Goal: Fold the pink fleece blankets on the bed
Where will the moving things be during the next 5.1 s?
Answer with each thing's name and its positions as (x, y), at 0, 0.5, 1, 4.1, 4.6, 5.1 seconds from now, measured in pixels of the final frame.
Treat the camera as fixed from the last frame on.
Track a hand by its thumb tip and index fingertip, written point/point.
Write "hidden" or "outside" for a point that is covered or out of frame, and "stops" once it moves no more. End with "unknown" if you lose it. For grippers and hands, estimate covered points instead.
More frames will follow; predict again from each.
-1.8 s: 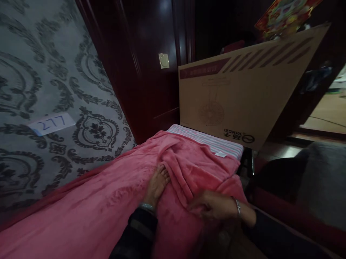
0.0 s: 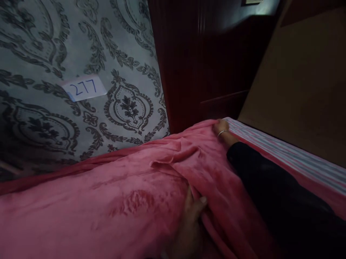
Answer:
pink fleece blanket: (138, 205) (138, 207) (142, 213) (150, 195) stops
left hand: (205, 197)/(200, 174) (209, 197)/(201, 170) (210, 195)/(203, 176) (212, 207)/(218, 189) (212, 209)/(220, 190) (216, 207)/(217, 186)
right hand: (215, 126)/(214, 123) (218, 137)/(214, 133) (224, 214)/(205, 192) (231, 137)/(225, 134) (212, 141)/(208, 135) (236, 138)/(237, 133)

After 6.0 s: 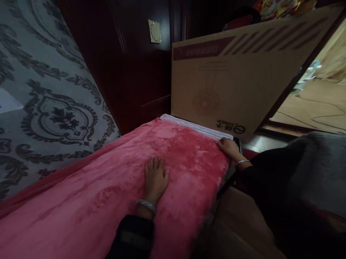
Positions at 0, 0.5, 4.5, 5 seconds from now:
pink fleece blanket: (119, 194) (123, 203) stops
left hand: (165, 170)/(162, 160) (171, 172)/(170, 159) outside unknown
right hand: (217, 142)/(220, 142) (210, 143)/(209, 136) unknown

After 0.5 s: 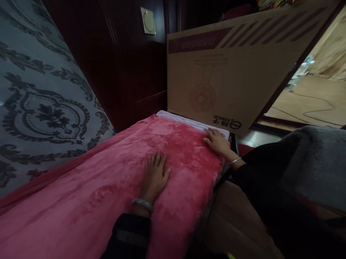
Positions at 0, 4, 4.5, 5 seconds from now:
left hand: (168, 169)/(166, 157) outside unknown

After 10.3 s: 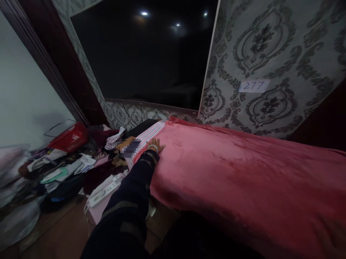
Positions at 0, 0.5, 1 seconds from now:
left hand: (165, 145)/(159, 139) (159, 159)/(155, 152) (181, 159)/(177, 150)

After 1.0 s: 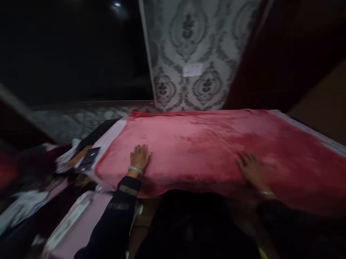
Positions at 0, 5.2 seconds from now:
left hand: (148, 153)/(142, 146) (125, 155)/(121, 150)

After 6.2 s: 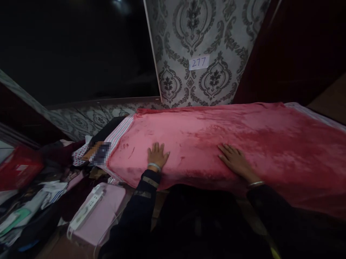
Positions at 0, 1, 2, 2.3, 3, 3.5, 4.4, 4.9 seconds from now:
left hand: (169, 152)/(163, 144) (164, 150)/(161, 143) (199, 148)/(197, 138) (203, 152)/(202, 143) (201, 151)/(201, 142) (199, 152)/(198, 143) stops
right hand: (220, 155)/(218, 147) (203, 149)/(202, 141) (218, 146)/(217, 136) (274, 139)/(280, 132) (218, 162)/(212, 150) (291, 142)/(294, 134) (318, 140)/(319, 135) (265, 132)/(263, 125)

